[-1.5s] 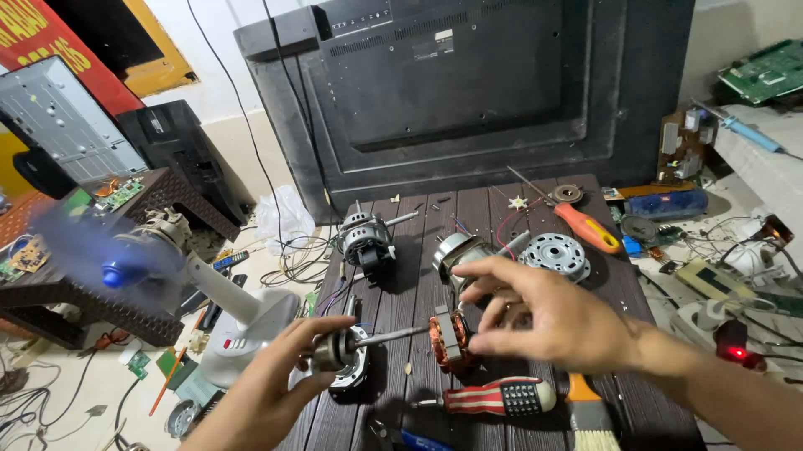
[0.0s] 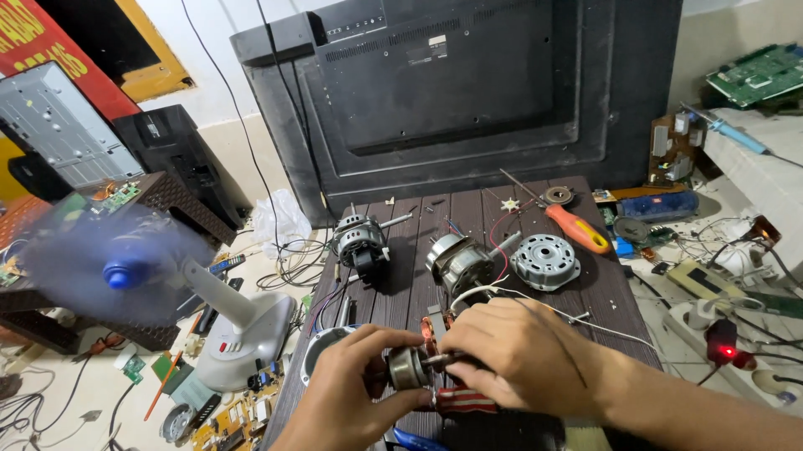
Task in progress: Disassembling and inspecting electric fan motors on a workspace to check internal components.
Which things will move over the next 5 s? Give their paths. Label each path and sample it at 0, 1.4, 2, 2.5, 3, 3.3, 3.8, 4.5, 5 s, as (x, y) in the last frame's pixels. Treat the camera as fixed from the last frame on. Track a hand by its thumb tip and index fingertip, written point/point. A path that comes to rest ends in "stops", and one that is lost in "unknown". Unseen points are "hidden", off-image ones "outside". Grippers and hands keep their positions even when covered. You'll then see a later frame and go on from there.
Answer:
motor rotor with steel shaft: (404, 368) (396, 368) (395, 375) (396, 380) (395, 383) (395, 386) (393, 381) (399, 387) (388, 388)
round grey metal disc cap: (418, 366) (419, 358) (429, 362) (434, 364) (433, 367) (439, 370) (451, 369) (462, 372) (448, 364)
left hand: (422, 404)/(421, 351) (425, 389)/(424, 337) (437, 398)/(426, 345) (435, 390)/(422, 354) (439, 390)/(416, 377) (437, 391)/(416, 382) (432, 383)/(414, 386) (432, 385)/(413, 391) (425, 380)/(410, 389)
right hand: (456, 370)/(448, 348) (466, 370)/(462, 347) (456, 381)/(446, 356) (461, 414)/(424, 341) (454, 403)/(436, 367) (452, 405)/(416, 347) (460, 402)/(432, 360) (468, 397)/(453, 377) (452, 397)/(449, 359)

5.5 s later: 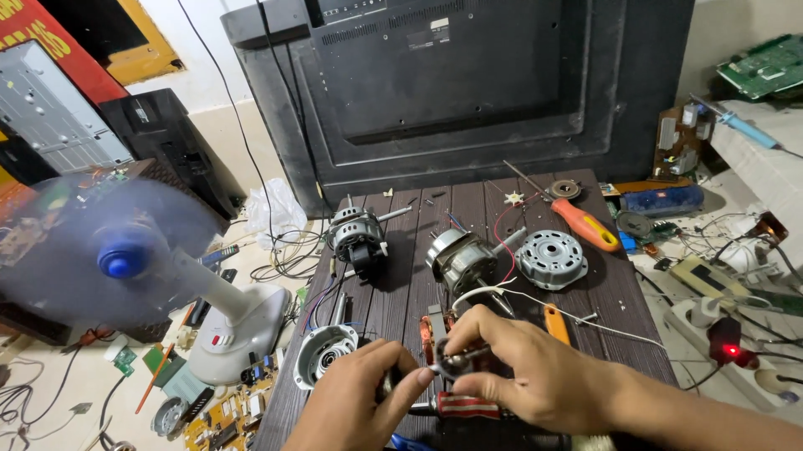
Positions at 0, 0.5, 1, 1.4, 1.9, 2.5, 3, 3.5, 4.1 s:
motor rotor with steel shaft: (388, 385) (387, 377) (370, 374) (380, 384) (374, 383) (370, 386) (372, 347) (336, 313) (346, 346)
round grey metal disc cap: (448, 361) (435, 363) (417, 357) (442, 374) (505, 344) (622, 351) (621, 363) (605, 366) (578, 370)
left hand: (426, 377)/(408, 392) (420, 368)/(402, 377) (410, 361)/(394, 377) (425, 385)/(393, 388) (427, 382)/(388, 402) (419, 380)/(384, 402) (398, 364)/(389, 335) (366, 333)/(343, 303) (361, 363)/(350, 307)
right hand: (465, 386)/(456, 352) (473, 373)/(448, 347) (545, 306)/(516, 309) (460, 426)/(417, 342) (500, 365)/(479, 346) (630, 368)/(627, 344) (631, 359)/(613, 335) (483, 369)/(494, 379) (351, 374)/(373, 377)

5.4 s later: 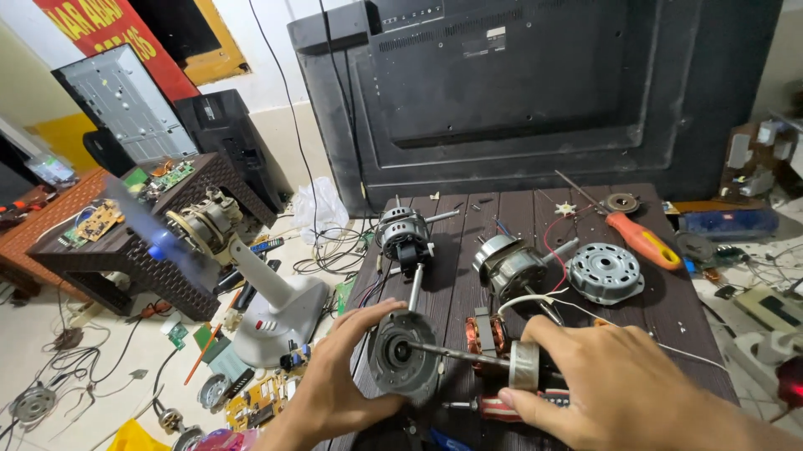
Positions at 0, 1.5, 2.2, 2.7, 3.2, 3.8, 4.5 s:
motor rotor with steel shaft: (523, 366) (545, 382) (532, 449) outside outside (550, 437) (578, 378)
grey motor end housing with post: (404, 355) (423, 363) (458, 409) (457, 413) (456, 417) (454, 410) (448, 407)
left hand: (401, 396)/(400, 305) (420, 401)/(421, 316) outside/(463, 350) outside/(465, 355) outside/(465, 361) outside/(460, 353) outside/(463, 357)
right hand: (515, 398)/(536, 359) (549, 417)/(550, 352) outside/(466, 417) (508, 439)/(466, 417) (514, 431)/(476, 418) (524, 449)/(488, 393) (577, 405)/(556, 348)

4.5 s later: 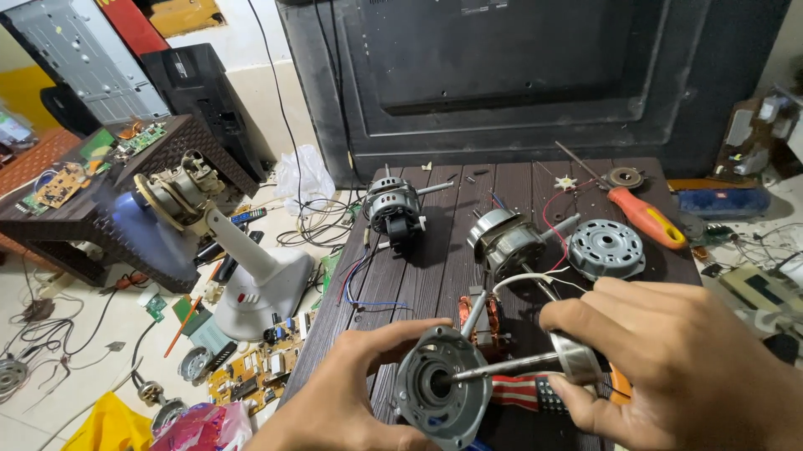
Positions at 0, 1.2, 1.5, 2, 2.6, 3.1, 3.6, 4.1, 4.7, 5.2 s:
motor rotor with steel shaft: (576, 356) (547, 361) (534, 370) (510, 401) (506, 374) (475, 316) (506, 355) (542, 243) (520, 354) (467, 346)
grey motor end housing with post: (442, 386) (430, 362) (421, 364) (475, 395) (472, 369) (502, 331) (475, 343) (515, 234) (499, 346) (457, 336)
left hand: (429, 443)/(458, 334) (435, 404)/(437, 302) (422, 415)/(435, 304) (452, 413)/(473, 349) (468, 390)/(476, 338) (445, 383)/(412, 356) (486, 401)/(464, 290) (520, 240)/(515, 185) (470, 342)/(467, 320) (451, 343)/(442, 301)
right hand: (573, 382)/(555, 325) (564, 416)/(532, 330) (540, 414)/(524, 325) (495, 436)/(496, 363) (493, 413)/(485, 335) (526, 355)/(492, 306) (499, 388)/(474, 312) (525, 276)/(511, 222) (622, 346)/(621, 311) (648, 351)/(650, 329)

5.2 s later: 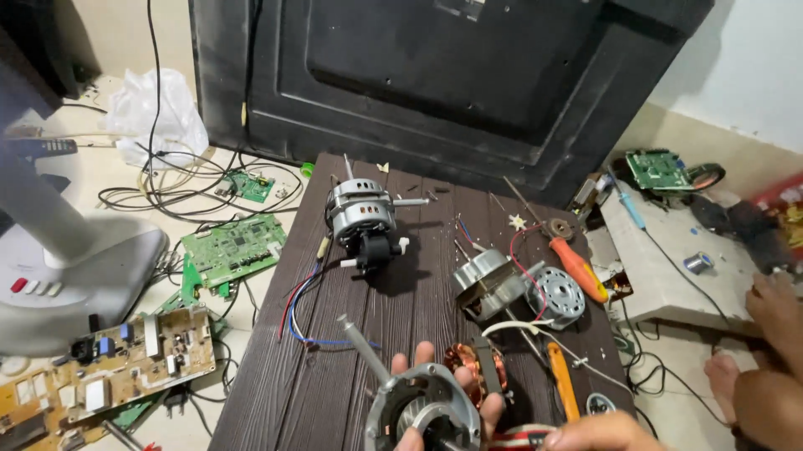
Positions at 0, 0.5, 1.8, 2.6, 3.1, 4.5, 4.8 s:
motor rotor with steel shaft: (435, 430) (475, 422) outside outside hidden (767, 86) (755, 85)
grey motor end housing with post: (420, 413) (451, 414) (494, 435) (507, 436) (611, 364) (761, 53) (750, 55)
left hand: (414, 425)/(396, 359) (494, 437)/(408, 360) (470, 425)/(427, 382) outside/(443, 382) (625, 369)/(553, 289) (772, 10)/(711, 37) (761, 3)/(712, 30)
right hand: (598, 430)/(596, 405) outside/(613, 447) outside outside/(569, 450) (653, 418)/(647, 379) (759, 148)/(764, 111) (762, 153)/(783, 101)

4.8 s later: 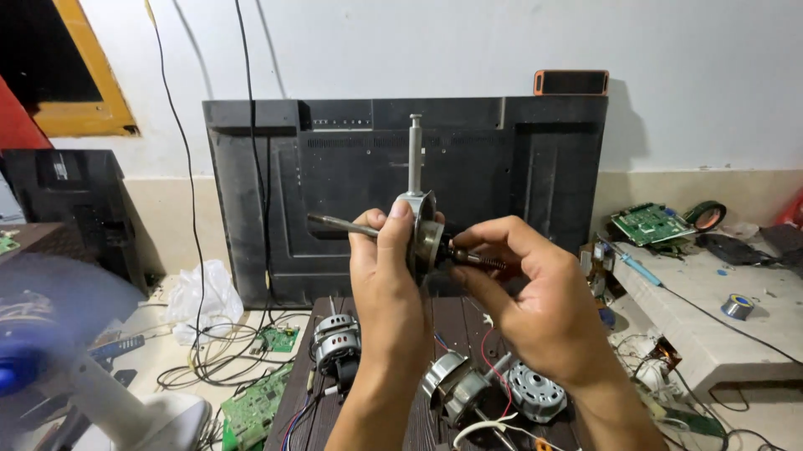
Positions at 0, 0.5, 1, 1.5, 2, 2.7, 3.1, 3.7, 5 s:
motor rotor with steel shaft: (429, 246) (446, 228) (434, 240) (323, 226) (298, 229) (279, 234) (297, 231) (408, 240) (427, 240)
grey motor end housing with post: (417, 232) (422, 223) (418, 220) (308, 227) (286, 228) (265, 235) (282, 233) (389, 226) (457, 237)
stator with copper windings: outside outside outside outside outside outside (452, 449) (508, 259) (477, 253)
small metal bushing: (459, 254) (476, 241) (466, 249) (483, 240) (468, 299) (457, 342) stops
left hand: (394, 215)/(395, 223) (457, 242)/(453, 193) (370, 206)/(431, 172) (254, 206)/(301, 183) (224, 217)/(267, 178) (185, 245)/(227, 166) (207, 218)/(269, 180) (350, 201)/(408, 194) (462, 223)/(462, 192)
right hand: (452, 282)/(454, 247) (468, 261)/(469, 236) (452, 279)/(456, 238) (472, 260)/(477, 241) (456, 342)/(456, 333) outside/(433, 442) outside/(440, 448) (482, 325)/(514, 217) (475, 303)/(507, 220)

